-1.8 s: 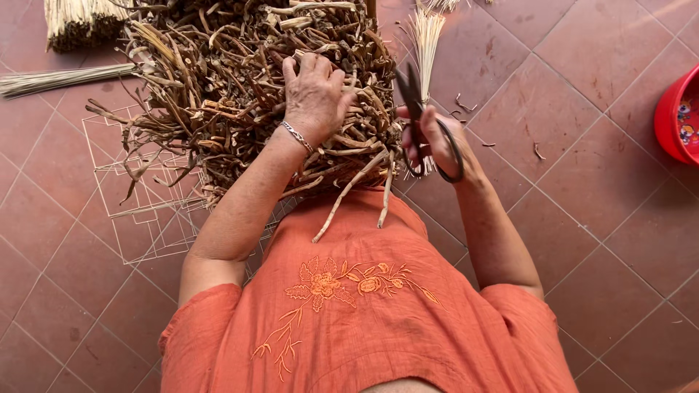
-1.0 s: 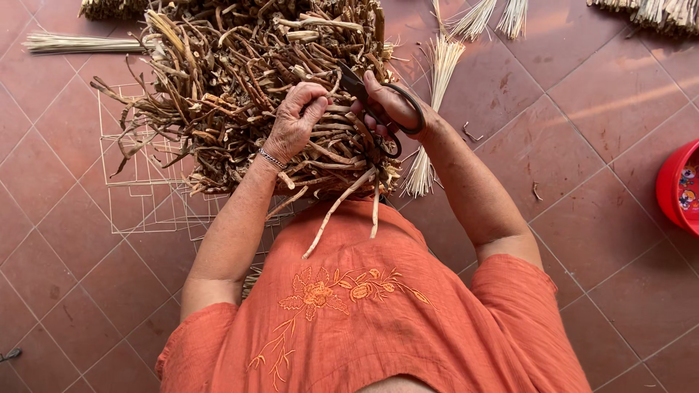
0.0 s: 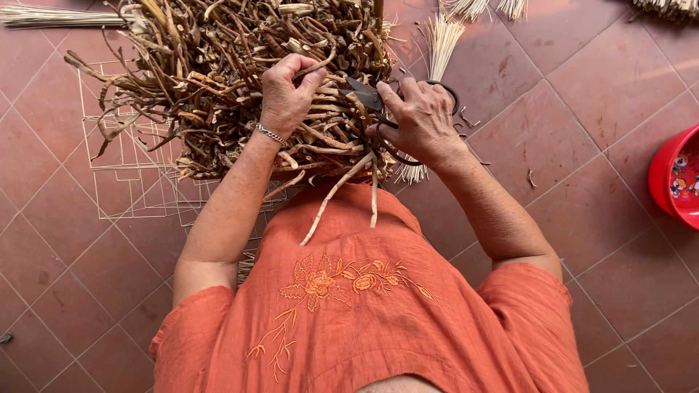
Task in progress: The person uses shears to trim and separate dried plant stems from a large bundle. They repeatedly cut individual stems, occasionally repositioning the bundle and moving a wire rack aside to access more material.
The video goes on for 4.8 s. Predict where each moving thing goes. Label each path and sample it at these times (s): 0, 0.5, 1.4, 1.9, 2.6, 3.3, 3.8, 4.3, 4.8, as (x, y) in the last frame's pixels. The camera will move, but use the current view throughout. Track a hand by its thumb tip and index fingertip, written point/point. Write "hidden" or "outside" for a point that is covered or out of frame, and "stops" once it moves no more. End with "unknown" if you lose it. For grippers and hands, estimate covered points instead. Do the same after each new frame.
black metal shears: (384, 111) (395, 116) (385, 124) (373, 132) (396, 119) (370, 142) (354, 138) (353, 133) (380, 101)
handful of dried stem cuttings: (313, 67) (311, 62) (331, 95) (335, 97) (291, 67) (312, 93) (317, 94) (314, 93) (310, 75)
left hand: (324, 68)/(319, 68) (303, 54)/(302, 54) (337, 102)/(325, 96) (342, 97)/(333, 96) (268, 71)/(280, 70) (316, 104)/(307, 98) (323, 101)/(313, 102) (317, 100)/(314, 105) (305, 76)/(304, 79)
right hand: (370, 133)/(381, 83) (373, 120)/(388, 101) (362, 153)/(384, 93) (354, 150)/(380, 125) (376, 151)/(386, 100) (391, 119)/(347, 136) (364, 107)/(335, 148) (364, 105)/(337, 138) (368, 122)/(381, 77)

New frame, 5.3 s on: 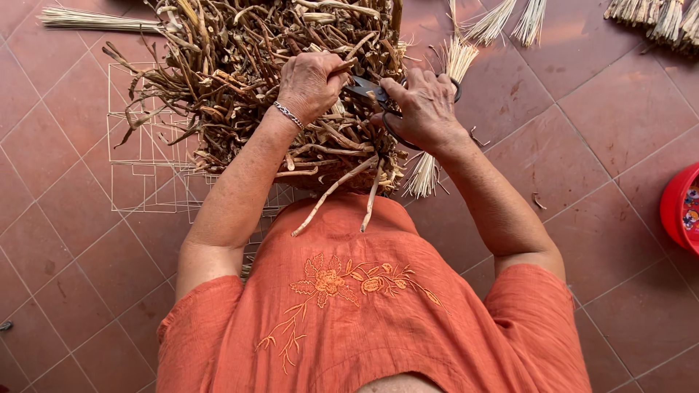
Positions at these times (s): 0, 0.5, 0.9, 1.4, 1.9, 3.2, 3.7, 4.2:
black metal shears: (390, 100) (392, 118) (393, 99) (384, 98) (372, 103) (376, 92) (369, 107) (390, 107)
handful of dried stem cuttings: (341, 67) (314, 49) (322, 65) (327, 70) (338, 70) (323, 72) (314, 69) (314, 51)
left hand: (342, 71)/(338, 76) (317, 52)/(313, 60) (321, 77)/(319, 73) (324, 84)/(326, 81) (334, 78)/(329, 77) (326, 86)/(319, 84) (316, 79)/(317, 84) (327, 62)/(318, 56)
right hand: (375, 125)/(385, 85) (373, 124)/(392, 103) (374, 124)/(390, 83) (367, 125)/(377, 81) (355, 122)/(373, 85) (362, 124)/(368, 72) (356, 127)/(375, 91) (372, 131)/(390, 88)

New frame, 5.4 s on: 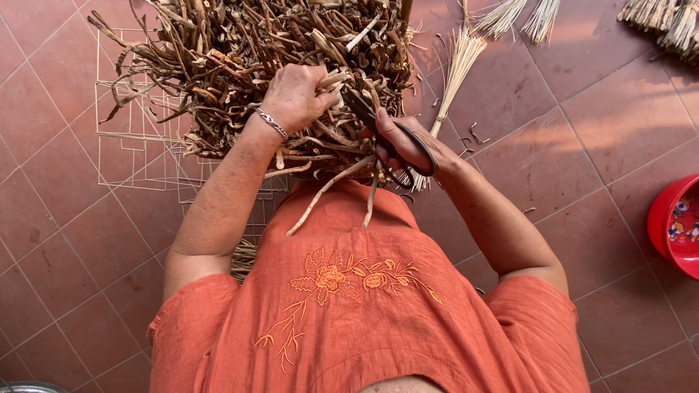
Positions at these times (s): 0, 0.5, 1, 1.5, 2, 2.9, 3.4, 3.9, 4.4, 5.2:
black metal shears: (382, 134) (372, 125) (368, 122) (396, 184) (372, 246) (357, 242) (337, 197) (344, 208) (335, 211) (345, 230)
handful of dried stem cuttings: (331, 81) (320, 80) (318, 81) (281, 85) (305, 145) (295, 148) (287, 151) (250, 139) (281, 152) (276, 177)
left hand: (336, 100)/(325, 90) (333, 92)/(329, 88) (332, 91)/(332, 91) (292, 96)/(289, 83) (321, 159)/(316, 152) (304, 159)/(299, 159) (302, 167)/(303, 164) (265, 122)/(261, 131) (284, 147)/(272, 146) (283, 184)/(278, 179)
right hand: (380, 110)/(366, 137) (380, 81)/(357, 133) (367, 89)/(358, 127) (420, 168)/(377, 171) (387, 237)/(357, 234) (366, 245)/(342, 226) (354, 182)/(319, 188) (358, 201)/(329, 203) (342, 204)/(320, 205) (342, 228)/(332, 221)

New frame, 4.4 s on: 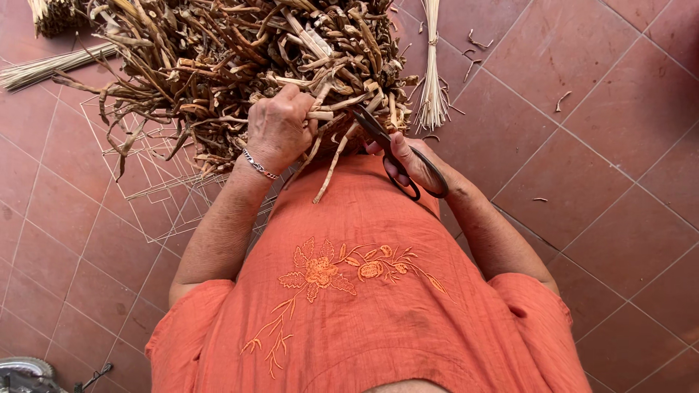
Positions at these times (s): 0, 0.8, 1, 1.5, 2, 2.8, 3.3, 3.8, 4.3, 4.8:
black metal shears: (391, 150) (408, 166) (396, 167) (392, 164) (383, 165) (404, 153) (404, 150) (394, 147) (410, 147) (398, 155)
handful of dried stem cuttings: (316, 116) (320, 140) (307, 144) (331, 153) (331, 166) (328, 146) (323, 160) (321, 175) (236, 126) (340, 117)
left hand: (316, 110)/(305, 113) (331, 145)/(324, 142) (313, 142)/(319, 141) (342, 155)/(330, 149) (344, 165)/(336, 156) (341, 161)/(326, 141) (331, 152)/(321, 158) (323, 173)/(325, 173) (249, 128)/(254, 128) (340, 120)/(337, 112)
right hand: (398, 135)/(372, 154) (406, 162)/(389, 165) (384, 166)/(372, 163) (384, 158)/(374, 164) (366, 162)/(364, 157) (394, 144)/(398, 161) (404, 129)/(393, 158) (382, 130)/(375, 151) (411, 138)/(392, 147) (392, 152)/(389, 156)

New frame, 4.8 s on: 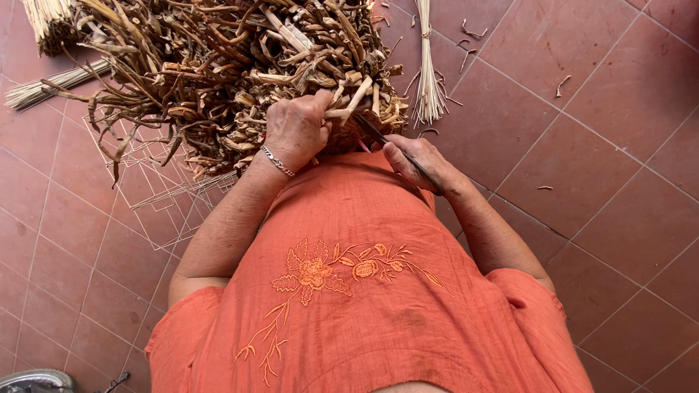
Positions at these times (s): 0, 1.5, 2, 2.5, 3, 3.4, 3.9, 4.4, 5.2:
black metal shears: (393, 148) (400, 158) (410, 154) (361, 103) (365, 105) (346, 99) (346, 93) (347, 98) (353, 99)
handful of dried stem cuttings: (333, 112) (391, 20) (446, 67) stops
left hand: (331, 116)/(327, 107) (420, 32)/(417, 12) (289, 36)/(297, 29) (308, 66)/(291, 52) (300, 55)/(294, 41) (299, 63)/(292, 64) (301, 69)/(299, 66) (289, 73)/(285, 66) (266, 68)/(258, 67)
right hand: (386, 146)/(385, 150) (401, 151)/(383, 161) (412, 143)/(385, 153) (355, 78)/(351, 119) (365, 67)/(345, 119) (339, 68)/(334, 118) (338, 48)/(331, 116) (339, 66)/(336, 120) (345, 61)/(335, 114)

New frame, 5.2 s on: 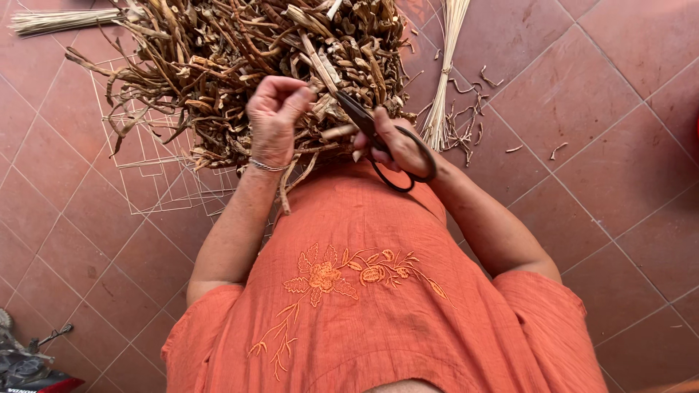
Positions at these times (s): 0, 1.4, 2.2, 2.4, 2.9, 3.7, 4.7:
black metal shears: (380, 138) (398, 158) (382, 151) (371, 147) (366, 148) (367, 135) (369, 142)
small bunch of dried stem pieces: hidden (325, 144) (270, 149) (289, 146) (311, 153) (308, 110) (313, 122)
left hand: (309, 91)/(303, 88) (329, 159)/(322, 158) (271, 153)/(274, 140) (282, 151)/(294, 144) (310, 162)/(308, 157) (333, 105)/(316, 86) (321, 127)/(316, 126)
right hand: (383, 107)/(360, 145) (389, 152)/(384, 163) (367, 146)/(371, 160) (357, 141)/(348, 154) (351, 141)/(350, 157) (369, 104)/(349, 149) (373, 111)/(351, 157)

